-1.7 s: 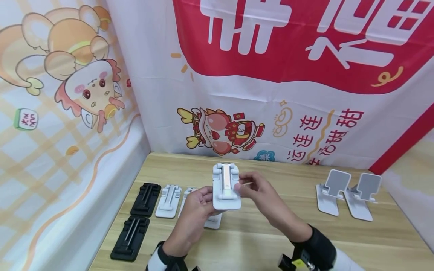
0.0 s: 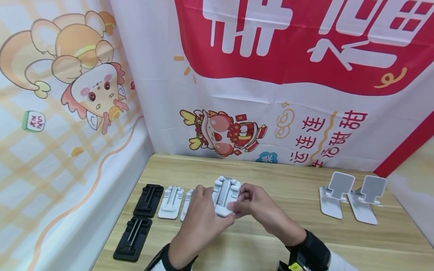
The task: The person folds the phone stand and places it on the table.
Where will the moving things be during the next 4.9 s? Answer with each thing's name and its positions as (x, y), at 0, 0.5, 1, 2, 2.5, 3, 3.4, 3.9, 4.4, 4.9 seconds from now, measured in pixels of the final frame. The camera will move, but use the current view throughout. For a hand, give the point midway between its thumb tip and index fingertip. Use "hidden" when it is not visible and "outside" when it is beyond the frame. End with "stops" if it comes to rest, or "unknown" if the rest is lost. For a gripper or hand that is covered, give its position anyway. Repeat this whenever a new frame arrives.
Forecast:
white folding phone stand: (225, 196) (177, 225) (163, 231) (157, 238) stops
white folding phone stand: (336, 194) (336, 194) (328, 194) (246, 198) (241, 195) (236, 198) (228, 197) (216, 185) (219, 188) (221, 192)
left hand: (221, 203) (172, 232) (157, 245) (233, 209) (226, 205) (226, 206) (219, 205) (207, 190) (210, 190) (212, 192)
right hand: (228, 199) (289, 176) (333, 175) (252, 176) (237, 176) (233, 178) (232, 175) (213, 204) (225, 180) (225, 185)

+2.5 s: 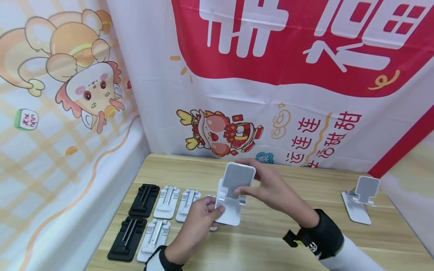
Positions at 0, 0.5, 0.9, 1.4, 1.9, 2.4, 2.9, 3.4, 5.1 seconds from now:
white folding phone stand: (233, 193) (228, 197) (219, 196) (207, 184) (209, 186) (211, 190) (207, 194) (189, 215) (177, 242)
left hand: (221, 204) (221, 206) (214, 204) (202, 190) (206, 190) (207, 191) (209, 201) (187, 222) (176, 225)
right hand: (232, 176) (228, 178) (227, 175) (208, 203) (220, 180) (221, 185) (215, 194) (216, 191) (355, 182)

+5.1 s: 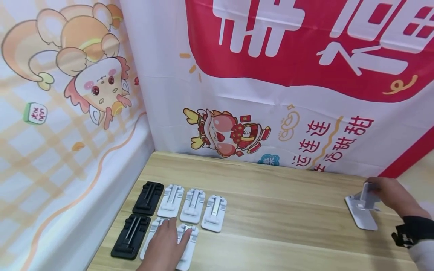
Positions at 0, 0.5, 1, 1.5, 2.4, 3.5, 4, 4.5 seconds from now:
white folding phone stand: (363, 205) (298, 191) (241, 211) (240, 206) (238, 215) (227, 207) (229, 209) (219, 240)
left hand: (181, 225) (213, 207) (231, 213) (231, 209) (225, 209) (208, 199) (215, 202) (209, 230)
right hand: (363, 187) (304, 174) (244, 186) (235, 184) (233, 190) (228, 196) (232, 200) (224, 232)

